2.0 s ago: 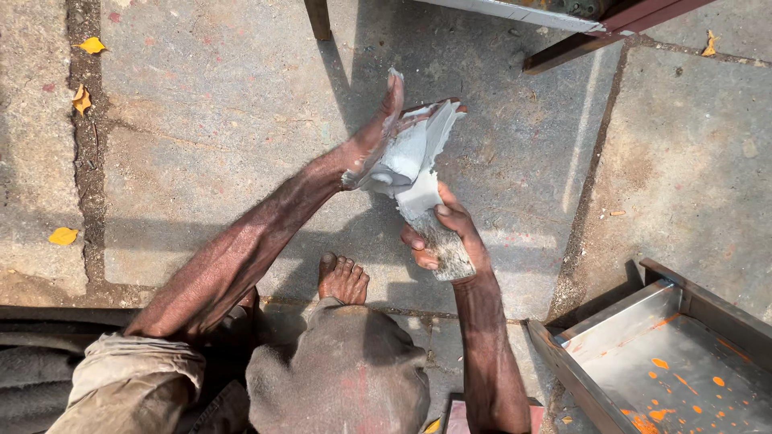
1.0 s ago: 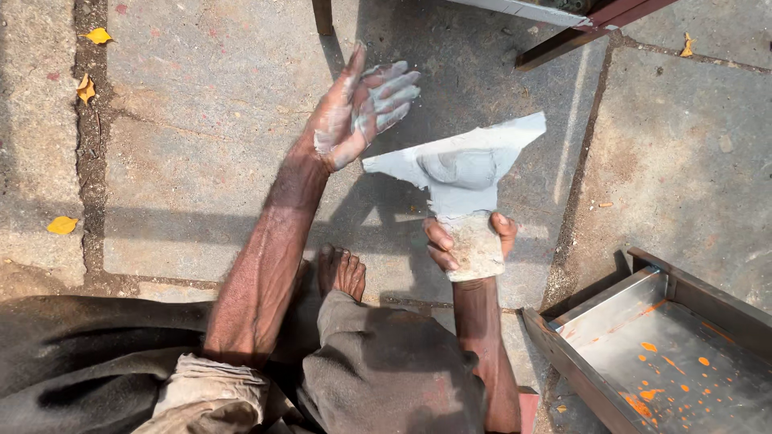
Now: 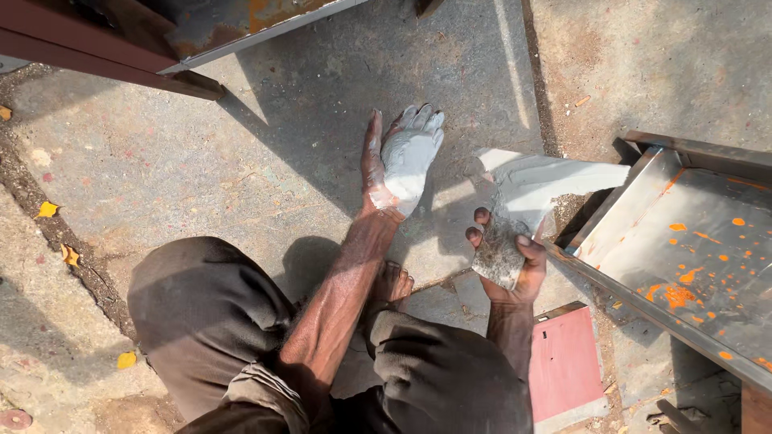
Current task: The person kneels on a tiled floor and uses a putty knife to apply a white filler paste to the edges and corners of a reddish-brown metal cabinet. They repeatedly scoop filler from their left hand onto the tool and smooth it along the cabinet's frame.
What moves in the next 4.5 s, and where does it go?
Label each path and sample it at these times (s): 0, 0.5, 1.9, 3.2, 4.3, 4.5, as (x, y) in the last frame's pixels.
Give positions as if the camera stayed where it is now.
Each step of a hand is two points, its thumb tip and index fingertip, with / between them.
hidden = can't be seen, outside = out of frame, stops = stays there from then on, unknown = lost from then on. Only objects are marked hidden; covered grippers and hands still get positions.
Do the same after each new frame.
T-shaped putty knife: (525, 199) (559, 243) (471, 191) (469, 146) hidden hidden
left hand: (369, 115)/(417, 106) (439, 120)/(502, 132) (351, 105)/(412, 60) (333, 102)/(384, 49) (375, 73)/(405, 55) (387, 72)/(414, 60)
right hand: (511, 237)/(515, 191) (570, 272)/(565, 243) (521, 200)/(475, 223) (478, 185)/(472, 128) unknown

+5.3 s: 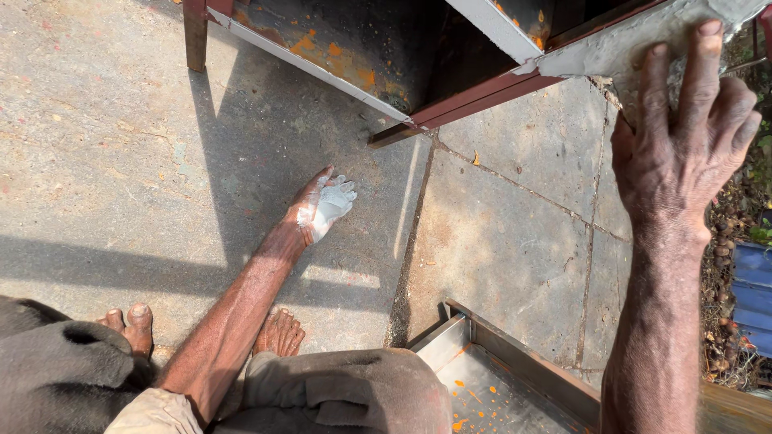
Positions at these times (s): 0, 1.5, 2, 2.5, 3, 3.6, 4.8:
T-shaped putty knife: (645, 51) (477, 222) (377, 235) (439, 225) (578, 76) (569, 75) (352, 211)
left hand: (330, 166)/(343, 177) (331, 133)/(404, 147) (307, 136)/(358, 127) (303, 114)/(340, 129) (330, 152)/(345, 160) (330, 161)/(342, 172) (306, 144)/(354, 136)
right hand: (666, 128)/(666, 82) (492, 258)/(479, 218) (371, 265)/(386, 217) (437, 250)/(436, 216) (586, 137)/(587, 101) (587, 136)/(585, 99) (349, 264)/(366, 219)

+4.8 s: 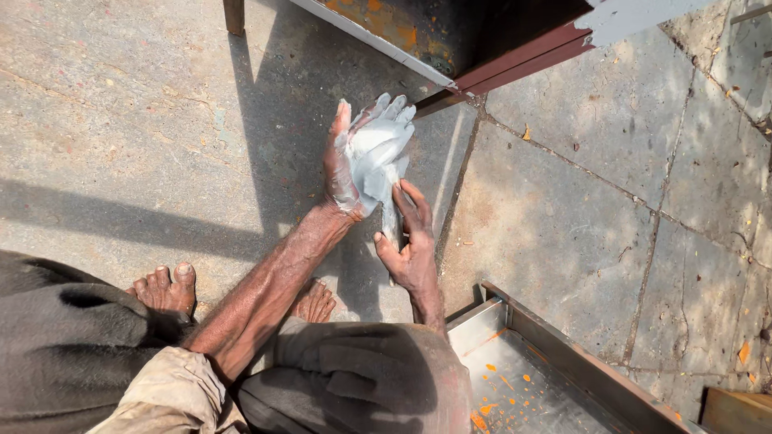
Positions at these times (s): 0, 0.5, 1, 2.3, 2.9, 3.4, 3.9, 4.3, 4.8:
T-shaped putty knife: (386, 183) (393, 233) (586, 65) (596, 79) (408, 188) (413, 205) (511, 146) (526, 81) (518, 76)
left hand: (339, 109)/(391, 103) (349, 81)/(403, 105) (355, 115)/(369, 127) (368, 133)/(381, 138) (345, 125)/(397, 129) (368, 118)/(381, 101) (349, 112)/(360, 121) (357, 123)/(372, 132) (358, 127)/(371, 138)
right hand: (381, 239)/(400, 192) (395, 255)/(398, 217) (598, 128)/(589, 85) (604, 121)/(599, 95) (398, 235)/(416, 191) (401, 247)/(414, 206) (490, 191)/(517, 161) (551, 126)/(535, 99) (542, 123)/(527, 93)

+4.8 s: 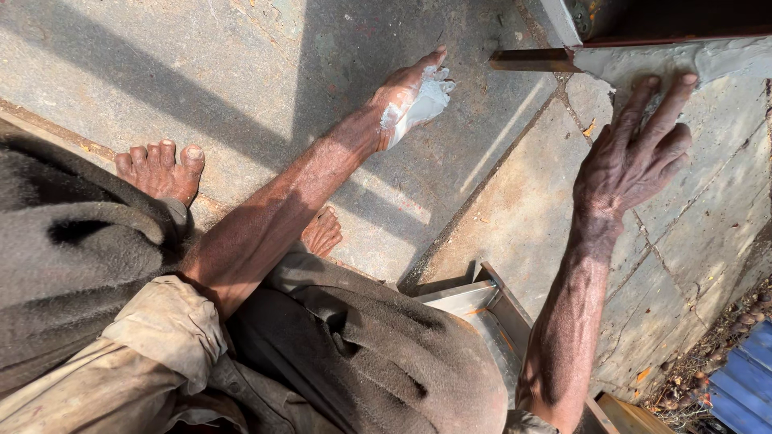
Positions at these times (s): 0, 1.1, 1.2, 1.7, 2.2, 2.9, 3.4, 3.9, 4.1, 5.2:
T-shaped putty knife: (651, 68) (515, 192) (511, 192) (466, 178) (551, 147) (596, 66) (598, 63) (625, 123) (574, 196) (590, 70)
left hand: (437, 55)/(438, 72) (420, 67)/(468, 104) (414, 67)/(467, 97) (465, 58)/(500, 59) (427, 24)/(431, 29) (418, 49)/(413, 54) (415, 54)/(414, 67) (423, 65)/(422, 78) (439, 57)/(450, 75) (389, 48)/(417, 69)
right hand: (642, 132)/(653, 94) (518, 242)/(518, 196) (487, 227)/(496, 184) (436, 215)/(469, 174) (510, 188)/(548, 163) (594, 129)/(594, 89) (592, 123)/(595, 89) (599, 162)/(635, 137) (557, 225)/(571, 190) (574, 122)/(576, 94)

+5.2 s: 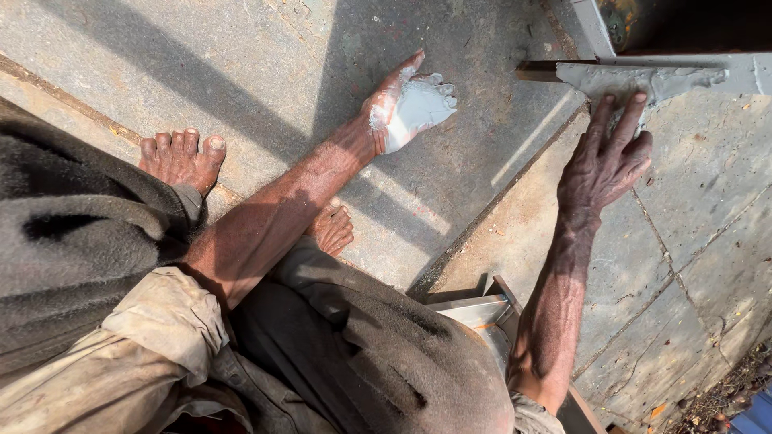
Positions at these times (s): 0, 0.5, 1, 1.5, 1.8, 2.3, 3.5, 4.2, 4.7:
T-shaped putty knife: (627, 84) (631, 77) (604, 191) (440, 154) (489, 184) (522, 196) (476, 212) outside outside
left hand: (418, 52)/(444, 75) (419, 59)/(440, 83) (459, 71)/(470, 88) (435, 54)/(472, 66) (410, 3)/(480, 29) (412, 23)/(478, 66) (428, 77)/(478, 113) (418, 20)/(457, 58) (414, 27)/(450, 64)
right hand: (607, 138)/(611, 109) (617, 136)/(615, 102) (577, 217)/(616, 196) (412, 203)/(456, 162) (462, 217)/(497, 183) (488, 220)/(524, 197) (474, 241)/(477, 196) outside outside

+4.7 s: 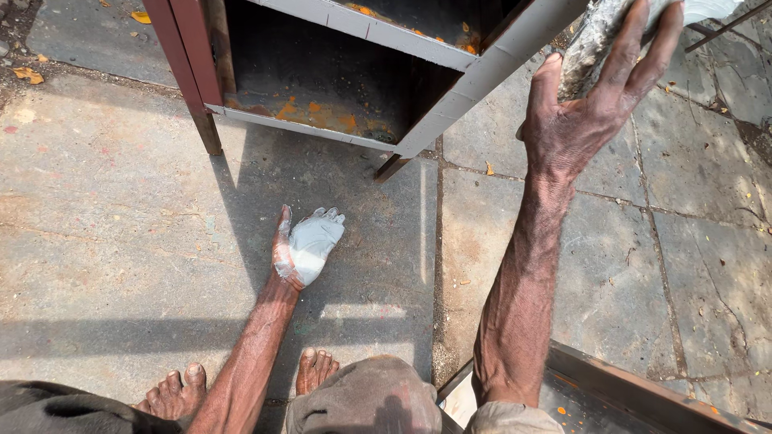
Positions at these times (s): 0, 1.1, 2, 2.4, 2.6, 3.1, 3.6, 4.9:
T-shaped putty knife: (615, 24) (415, 198) (378, 226) (398, 189) (408, 181) (467, 188) (458, 244) (413, 269)
left hand: (282, 208)/(325, 207) (253, 215)/(295, 214) (244, 190)/(289, 177) (254, 192)/(298, 179) (259, 193)/(305, 181) (300, 198)/(346, 192) (279, 197)/(336, 188) (286, 188)/(342, 185)
right hand: (559, 88)/(628, 31) (397, 229)/(418, 200) (410, 268)/(391, 227) (434, 226)/(403, 192) (448, 200)/(412, 184) (459, 237)/(463, 190) (442, 271)/(456, 242) (416, 292)/(408, 264)

